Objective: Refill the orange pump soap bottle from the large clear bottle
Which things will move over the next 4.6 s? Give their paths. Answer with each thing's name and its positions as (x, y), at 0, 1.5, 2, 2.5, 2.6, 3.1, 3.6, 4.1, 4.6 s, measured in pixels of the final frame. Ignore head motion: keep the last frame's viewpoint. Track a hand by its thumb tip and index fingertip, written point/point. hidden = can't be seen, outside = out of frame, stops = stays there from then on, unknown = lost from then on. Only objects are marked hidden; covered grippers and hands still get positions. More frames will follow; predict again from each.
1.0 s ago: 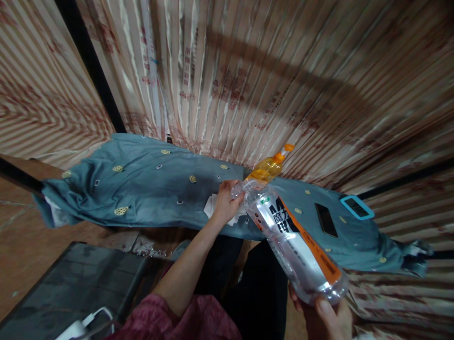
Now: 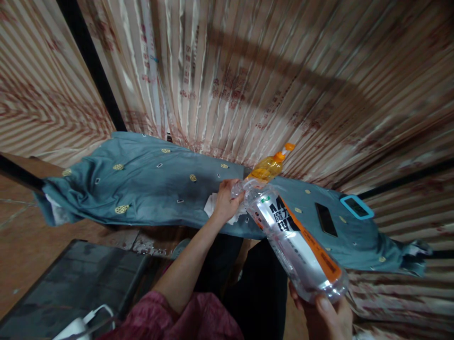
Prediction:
large clear bottle with silver and orange label: (297, 245) (288, 248) (286, 247) (283, 246) (282, 246) stops
right hand: (316, 285)/(308, 265) (300, 291)/(305, 265) unknown

